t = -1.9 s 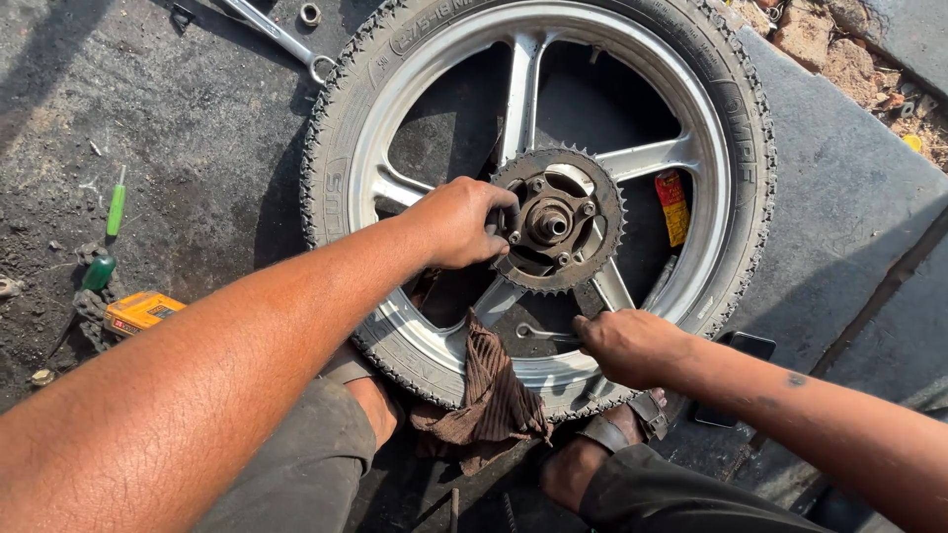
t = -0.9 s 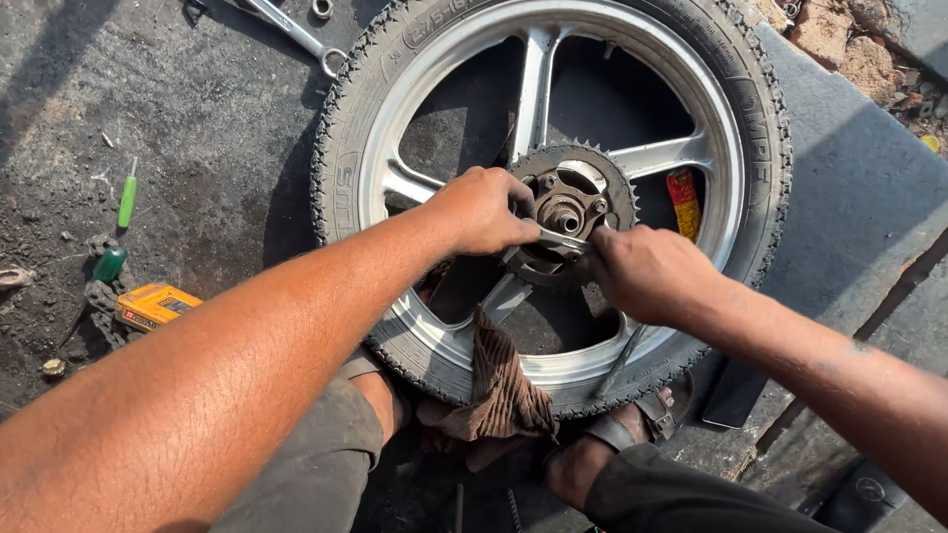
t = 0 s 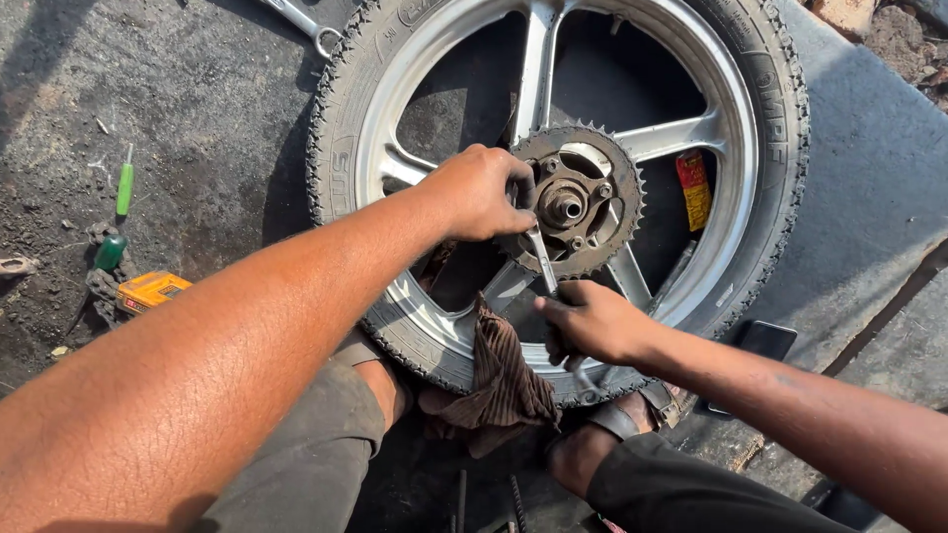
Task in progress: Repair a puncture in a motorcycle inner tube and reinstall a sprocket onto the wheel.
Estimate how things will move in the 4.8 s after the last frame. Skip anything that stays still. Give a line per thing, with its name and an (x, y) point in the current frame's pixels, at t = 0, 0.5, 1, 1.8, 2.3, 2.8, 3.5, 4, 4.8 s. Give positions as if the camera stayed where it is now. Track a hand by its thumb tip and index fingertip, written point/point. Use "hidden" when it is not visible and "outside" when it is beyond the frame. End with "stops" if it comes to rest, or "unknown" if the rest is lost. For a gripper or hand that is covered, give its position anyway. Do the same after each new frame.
steel ring spanner: (558, 308) (613, 230) (514, 316) (528, 321) (582, 281) (609, 245) (606, 249) (526, 308) (540, 295)
left hand: (527, 227)/(517, 211) (529, 230)/(520, 209) (524, 228)/(515, 208) (525, 229)/(519, 191) (525, 228)/(516, 201) (529, 225)/(519, 193) stops
right hand: (537, 300)/(553, 322) (620, 238)/(643, 244) (495, 310)/(500, 322) (516, 311)/(516, 328) (574, 294)/(591, 302) (601, 270)/(622, 273) (593, 264)/(613, 273) (520, 311)/(528, 322) (532, 304)/(534, 310)

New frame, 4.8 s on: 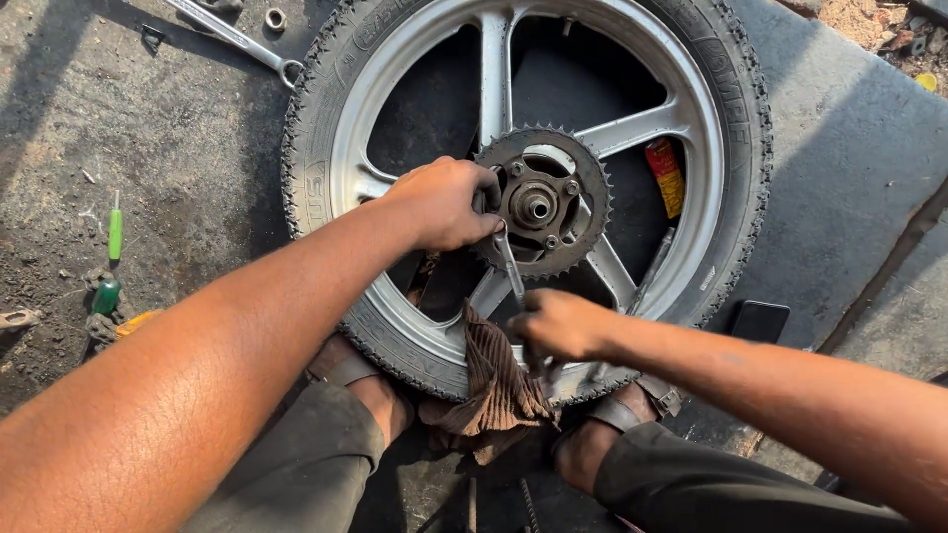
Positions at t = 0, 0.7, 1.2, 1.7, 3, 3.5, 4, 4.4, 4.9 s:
steel ring spanner: (521, 301) (508, 318) (597, 216) (584, 239) (606, 227) (622, 112) (617, 139) (597, 216) (624, 109)
left hand: (497, 234)/(489, 202) (505, 233)/(495, 203) (523, 189)/(491, 186) (516, 177)/(499, 151) (520, 190)/(500, 154) (519, 195)/(495, 151) (509, 190)/(499, 168) (512, 195)/(500, 168) (523, 186)/(512, 171)
right hand: (513, 310)/(518, 316) (496, 326)/(501, 339) (592, 237)/(612, 231) (577, 242)/(592, 249) (605, 238)/(625, 238) (620, 145)/(620, 126) (614, 163)/(603, 142) (616, 221)/(624, 220) (596, 129)/(598, 118)

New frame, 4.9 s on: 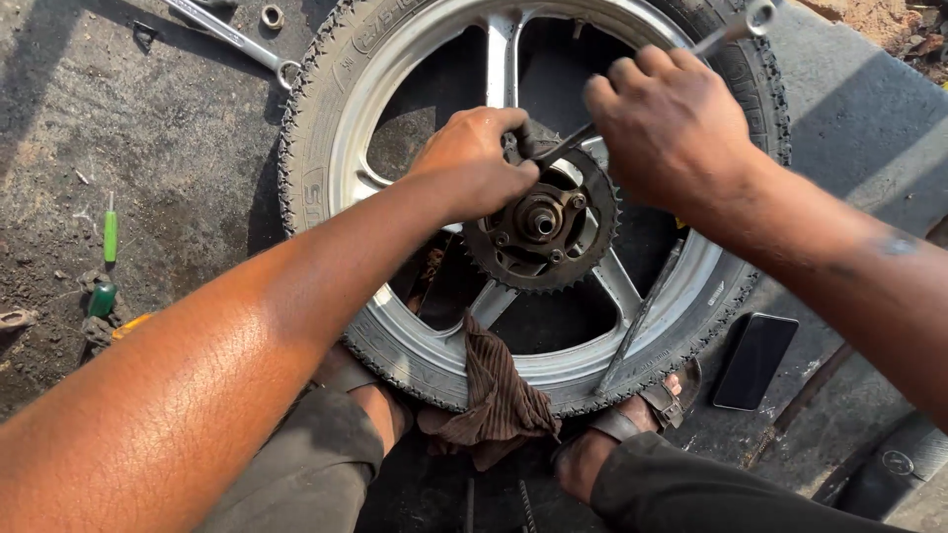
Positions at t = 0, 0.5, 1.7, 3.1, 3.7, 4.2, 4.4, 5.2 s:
steel ring spanner: (637, 98) (587, 294) (665, 126) (630, 218) (603, 284) (629, 287) (551, 338) (649, 174)
left hand: (529, 180)/(518, 163) (573, 201)/(574, 179) (568, 205)/(568, 171) (557, 204)/(568, 172) (564, 205)/(570, 162) (558, 247)/(574, 157) (544, 261)/(585, 161) (545, 261)/(584, 160)
right hand: (607, 119)/(609, 108) (572, 275)/(572, 279) (628, 185)/(620, 170) (604, 227)/(618, 226) (581, 256)/(602, 266) (601, 280)/(620, 281) (539, 305)/(541, 319) (611, 224)/(622, 206)

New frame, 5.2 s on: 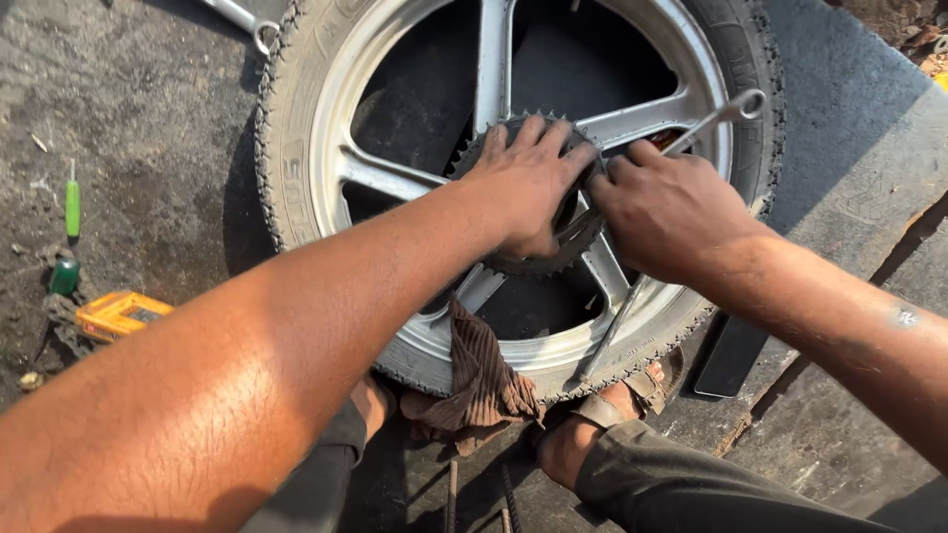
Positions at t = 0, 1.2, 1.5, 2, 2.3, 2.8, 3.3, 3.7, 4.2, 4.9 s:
steel ring spanner: (652, 166) (592, 318) (650, 155) (620, 295) (545, 304) stops
left hand: (542, 254)/(584, 149) (541, 252)/(586, 144) (540, 244)/(580, 138) (438, 276)/(449, 226) (470, 237)/(475, 199) (478, 234)/(482, 193) (490, 241)/(486, 198) (488, 240)/(487, 195) (504, 219)/(479, 201) (495, 115)/(503, 161)
right hand: (610, 217)/(622, 198) (579, 302)/(598, 315) (632, 190)/(639, 176) (633, 300)/(643, 290) (564, 270)/(578, 245) (558, 259)/(537, 223) (560, 263)/(540, 232) (559, 261)/(543, 227) (558, 258)/(550, 225) (541, 151)/(539, 128)

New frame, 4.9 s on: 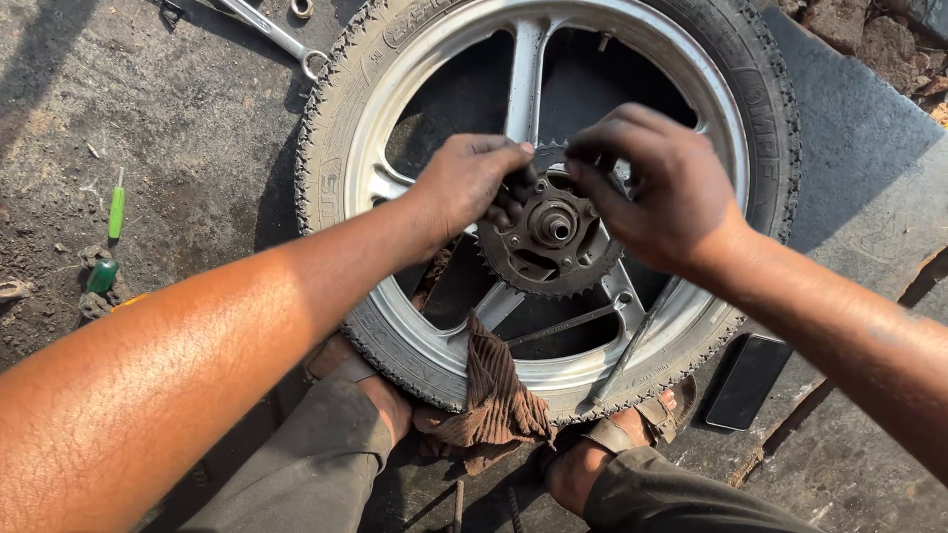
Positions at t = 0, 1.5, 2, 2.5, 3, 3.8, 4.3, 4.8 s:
toothed steel sprocket: (552, 221) (552, 221) (552, 221) (552, 221) (545, 221) (553, 217) (795, 85) (763, 139)
left hand: (528, 146)/(531, 188) (508, 211)/(531, 177) (535, 191)/(515, 191) (545, 123)/(550, 172) (537, 178)/(502, 135) (550, 162)/(497, 174) (541, 185)/(539, 176) (545, 169)/(536, 160)
right hand: (571, 180)/(570, 160) (594, 235)/(589, 206) (600, 232)/(584, 211) (556, 192)/(560, 154) (586, 216)/(592, 220) (608, 197)/(595, 204) (859, 98)/(845, 112) (809, 140)/(846, 136)

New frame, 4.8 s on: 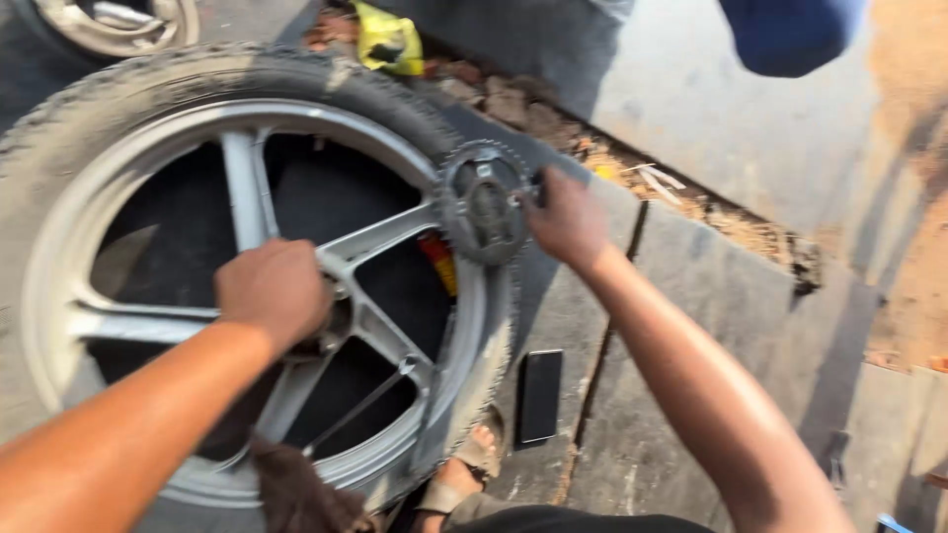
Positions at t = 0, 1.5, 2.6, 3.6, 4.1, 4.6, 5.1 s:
round sprocket carrier hub: (314, 315) (314, 315) (314, 315) (318, 311) (360, 374) (348, 393) (357, 382)
long steel tyre lever: (434, 392) (434, 392) (434, 392) (434, 392) (459, 373) (487, 400) (535, 437)
left hand: (314, 285)/(305, 279) (193, 483)/(197, 459) (255, 369)/(242, 360) (348, 372)/(293, 255) (269, 404)/(359, 339) (269, 420)/(355, 345) (278, 415)/(375, 351)
right hand: (516, 194)/(539, 184) (390, 299)/(429, 297) (402, 346)/(392, 324) (459, 381)/(467, 381) (449, 403)/(473, 385) (495, 403)/(486, 389) (517, 427)/(519, 391)

